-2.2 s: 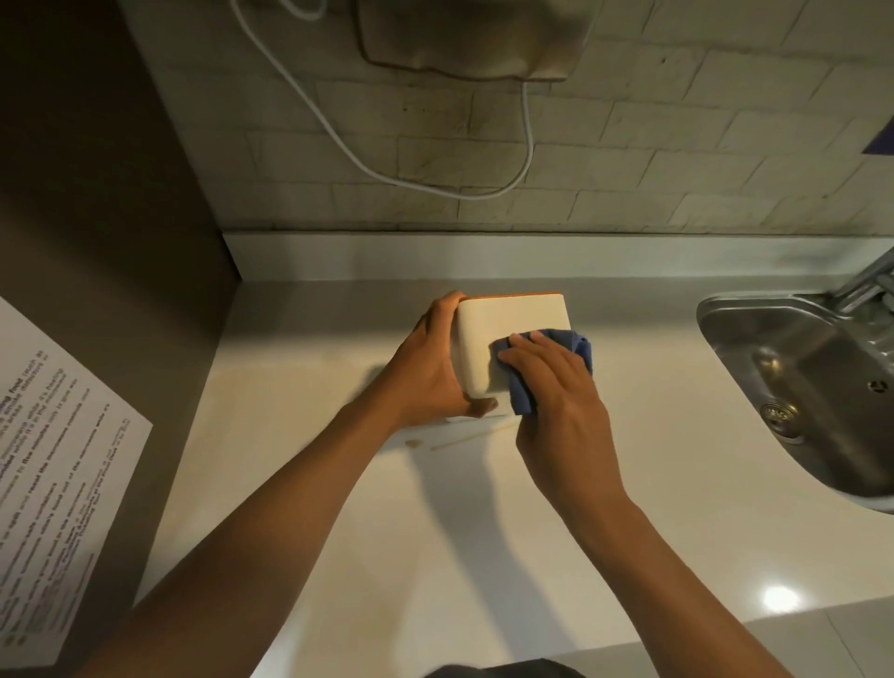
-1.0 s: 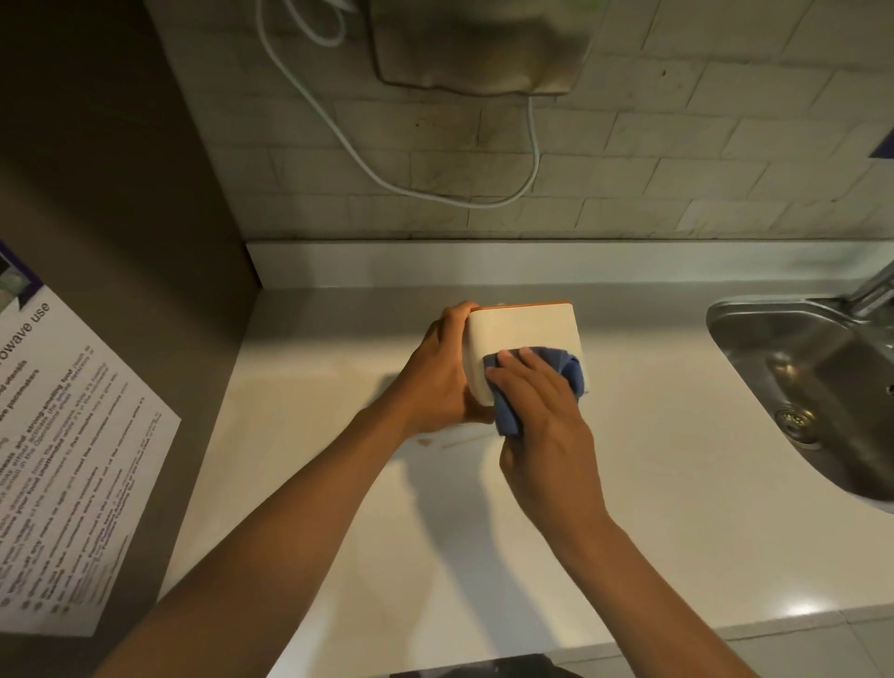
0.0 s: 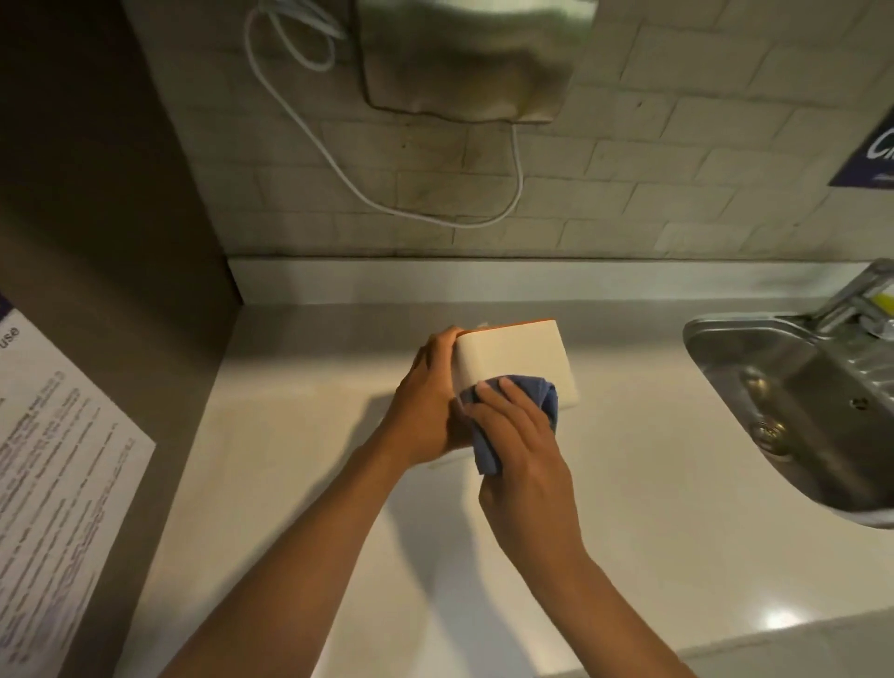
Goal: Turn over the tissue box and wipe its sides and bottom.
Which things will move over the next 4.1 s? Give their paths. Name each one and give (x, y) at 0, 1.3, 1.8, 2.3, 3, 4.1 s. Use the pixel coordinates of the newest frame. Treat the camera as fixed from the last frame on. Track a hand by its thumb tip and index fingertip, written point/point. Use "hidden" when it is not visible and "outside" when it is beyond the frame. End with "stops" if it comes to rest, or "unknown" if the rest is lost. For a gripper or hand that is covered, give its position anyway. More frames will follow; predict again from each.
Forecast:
blue cleaning cloth: (510, 414) (517, 443) (516, 426) (564, 367) (512, 378) (553, 367)
left hand: (497, 411)/(481, 341) (509, 420)/(469, 340) (515, 415)/(472, 339) (508, 430)/(467, 336) (485, 416)/(470, 343) (518, 437)/(482, 341)
right hand: (485, 445)/(473, 403) (483, 469)/(479, 430) (487, 446)/(482, 412) (555, 389)/(539, 346) (482, 407)/(473, 369) (542, 386)/(521, 350)

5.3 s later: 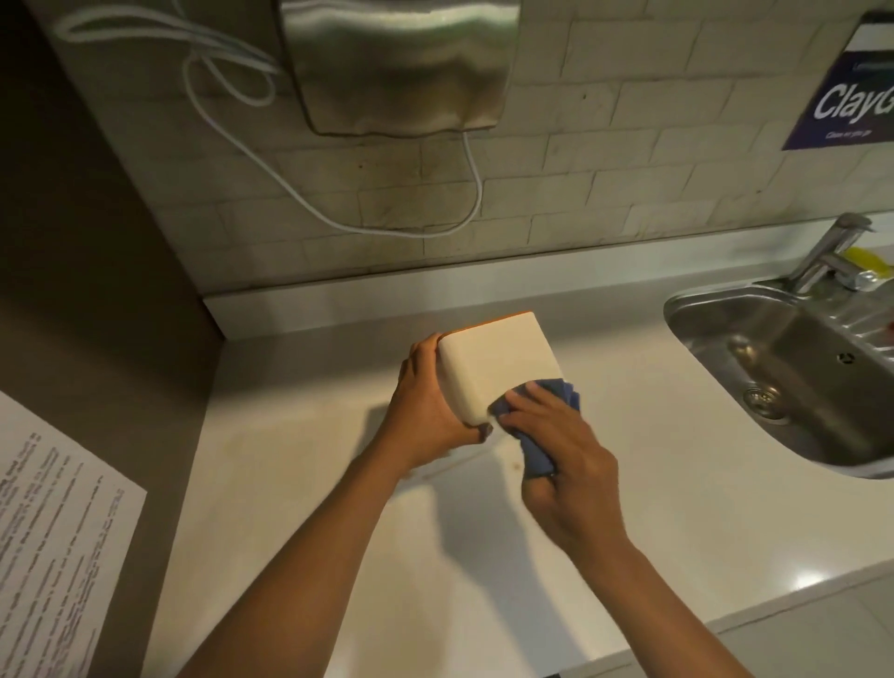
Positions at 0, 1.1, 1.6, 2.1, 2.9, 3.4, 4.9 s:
blue cleaning cloth: (539, 421) (539, 355) (523, 331) (521, 412) (497, 369) (500, 373) (510, 429)
right hand: (527, 427)/(509, 412) (545, 363)/(522, 334) (519, 347)/(495, 316) (507, 424)/(482, 416) (485, 395)/(458, 365) (493, 388)/(468, 367) (485, 448)/(468, 425)

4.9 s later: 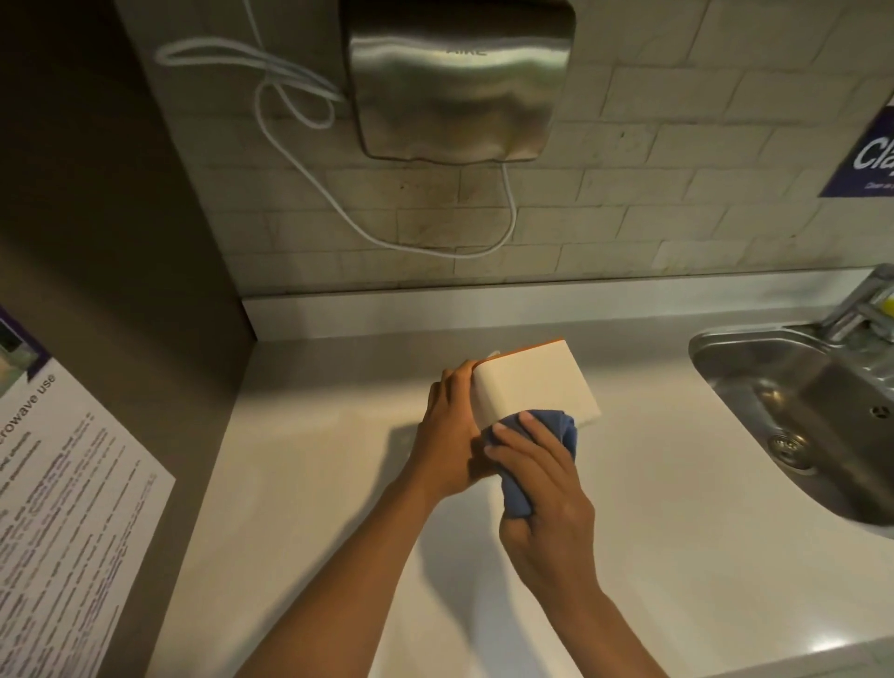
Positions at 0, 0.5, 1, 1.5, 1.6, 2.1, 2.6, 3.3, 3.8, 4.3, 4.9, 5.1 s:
white tissue box with wooden lid: (535, 390) (493, 395) (468, 398) (499, 399) (498, 404) (455, 431) (457, 446) (426, 461) (429, 461) (438, 466) (433, 456) (435, 454)
blue cleaning cloth: (532, 452) (616, 429) (530, 471) (559, 437) (550, 438) (556, 416) (532, 429) (505, 429) (506, 444) (505, 434) (484, 409) (503, 427)
left hand: (521, 439)/(485, 361) (502, 463)/(448, 380) (500, 445)/(407, 379) (515, 475)/(444, 363) (508, 483)/(439, 364) (455, 510)/(390, 426) (448, 528)/(381, 433) (426, 548)/(364, 473) (430, 548)/(365, 477) (439, 554)/(366, 472) (431, 540)/(370, 465) (431, 539)/(370, 465)
right hand: (506, 468)/(491, 443) (609, 444)/(602, 408) (521, 428)/(505, 416) (549, 396)/(535, 376) (547, 394)/(531, 378) (556, 412)/(550, 393) (533, 442)/(522, 410) (501, 441)/(492, 413) (492, 467)/(490, 428) (496, 459)/(494, 419) (482, 414)/(471, 395) (504, 443)/(488, 414)

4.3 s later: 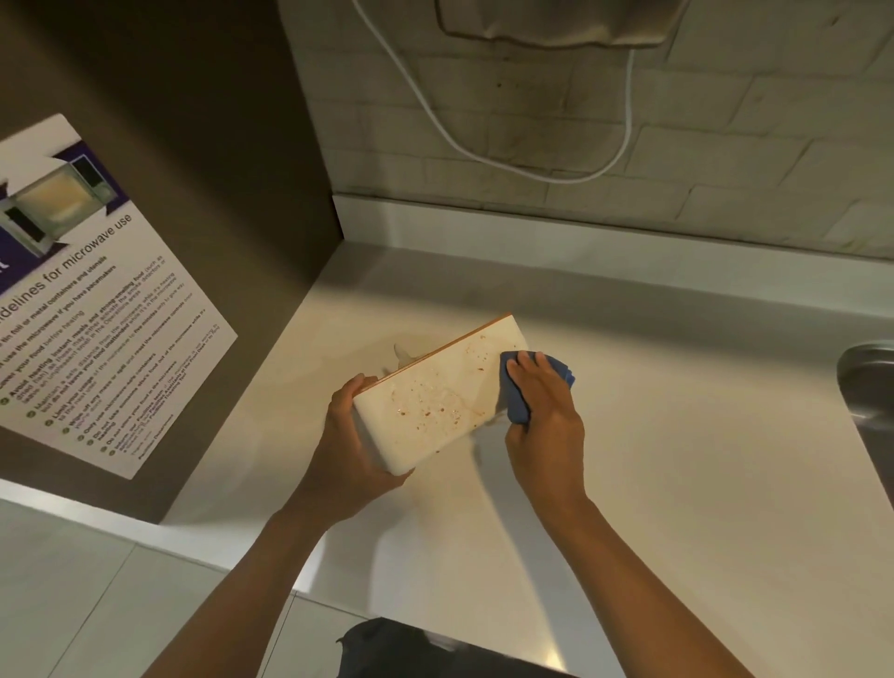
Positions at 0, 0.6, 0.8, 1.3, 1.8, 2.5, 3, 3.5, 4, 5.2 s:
white tissue box with wooden lid: (446, 391) (443, 380) (446, 379) (446, 378) (447, 378) (450, 379) (455, 382) (455, 380) (456, 381) (465, 379)
blue cleaning cloth: (528, 383) (512, 350) (524, 374) (519, 355) (522, 336) (514, 354) (517, 352) (508, 340) (508, 359) (536, 375)
left hand: (424, 472)/(371, 374) (418, 456)/(378, 369) (418, 455)/(378, 369) (420, 457)/(381, 370) (422, 456)/(383, 368) (426, 456)/(387, 369) (432, 462)/(391, 374) (435, 460)/(392, 371) (443, 464)/(388, 366) (440, 461)/(395, 376)
right hand: (511, 405)/(520, 363) (507, 355)/(502, 331) (519, 390)/(512, 356) (516, 363)/(511, 335) (521, 338)/(510, 321) (505, 361)/(495, 340) (514, 352)/(516, 335) (493, 344)/(484, 337) (486, 382)/(485, 346) (525, 386)/(516, 359)

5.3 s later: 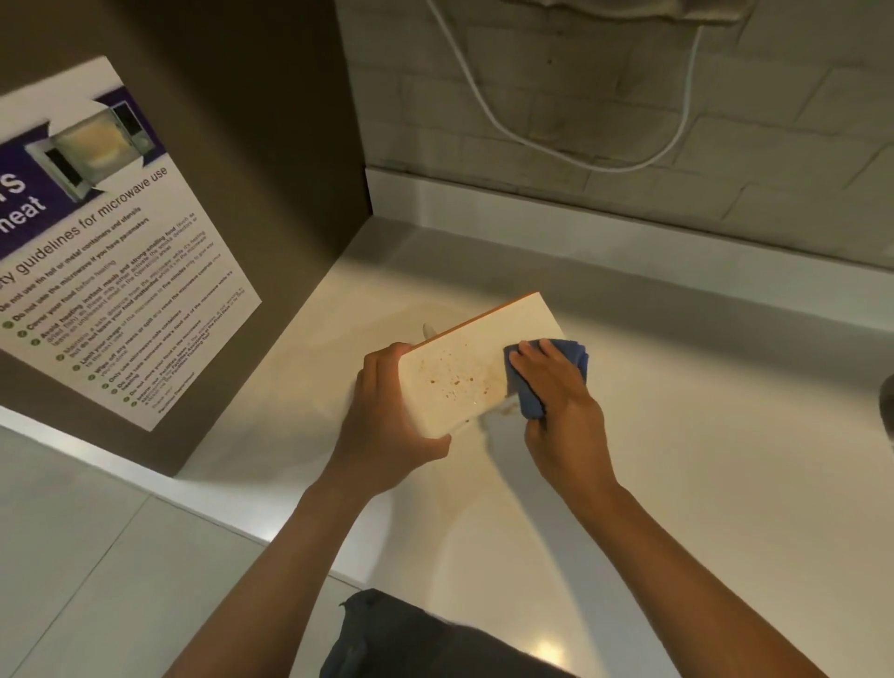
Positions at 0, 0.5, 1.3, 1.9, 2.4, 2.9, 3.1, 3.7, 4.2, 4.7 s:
blue cleaning cloth: (546, 373) (532, 407) (526, 411) (523, 378) (513, 395) (520, 388) (507, 363) (521, 372) (502, 353) (482, 367)
right hand: (525, 387)/(520, 358) (521, 420)/(511, 390) (509, 426)/(504, 399) (499, 398)/(496, 367) (499, 413)/(487, 386) (501, 400)/(495, 376) (484, 384)/(478, 356) (505, 384)/(500, 361) (477, 376)/(478, 346) (454, 387)/(458, 358)

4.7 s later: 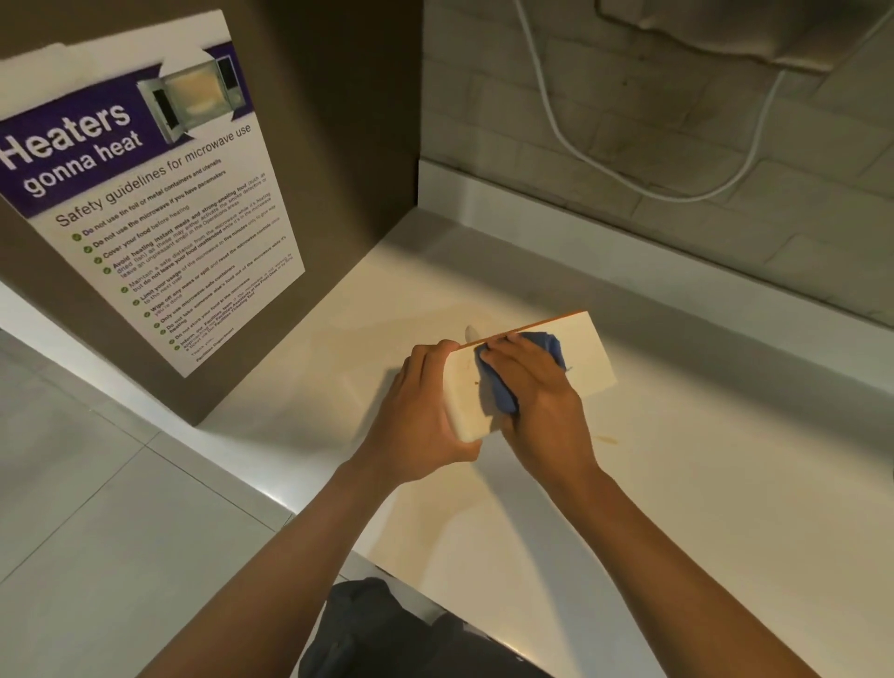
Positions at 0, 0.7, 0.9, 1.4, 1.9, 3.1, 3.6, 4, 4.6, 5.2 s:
blue cleaning cloth: (518, 368) (520, 363) (529, 390) (534, 379) (526, 375) (542, 380) (539, 396) (543, 405) (533, 439) (555, 424)
right hand: (489, 382)/(495, 356) (494, 380)/(493, 351) (511, 409)/(505, 379) (514, 400)/(514, 367) (501, 393)/(498, 366) (530, 391)/(515, 367) (525, 408)/(511, 384) (525, 413)/(516, 390) (510, 445)/(503, 425) (543, 425)/(531, 410)

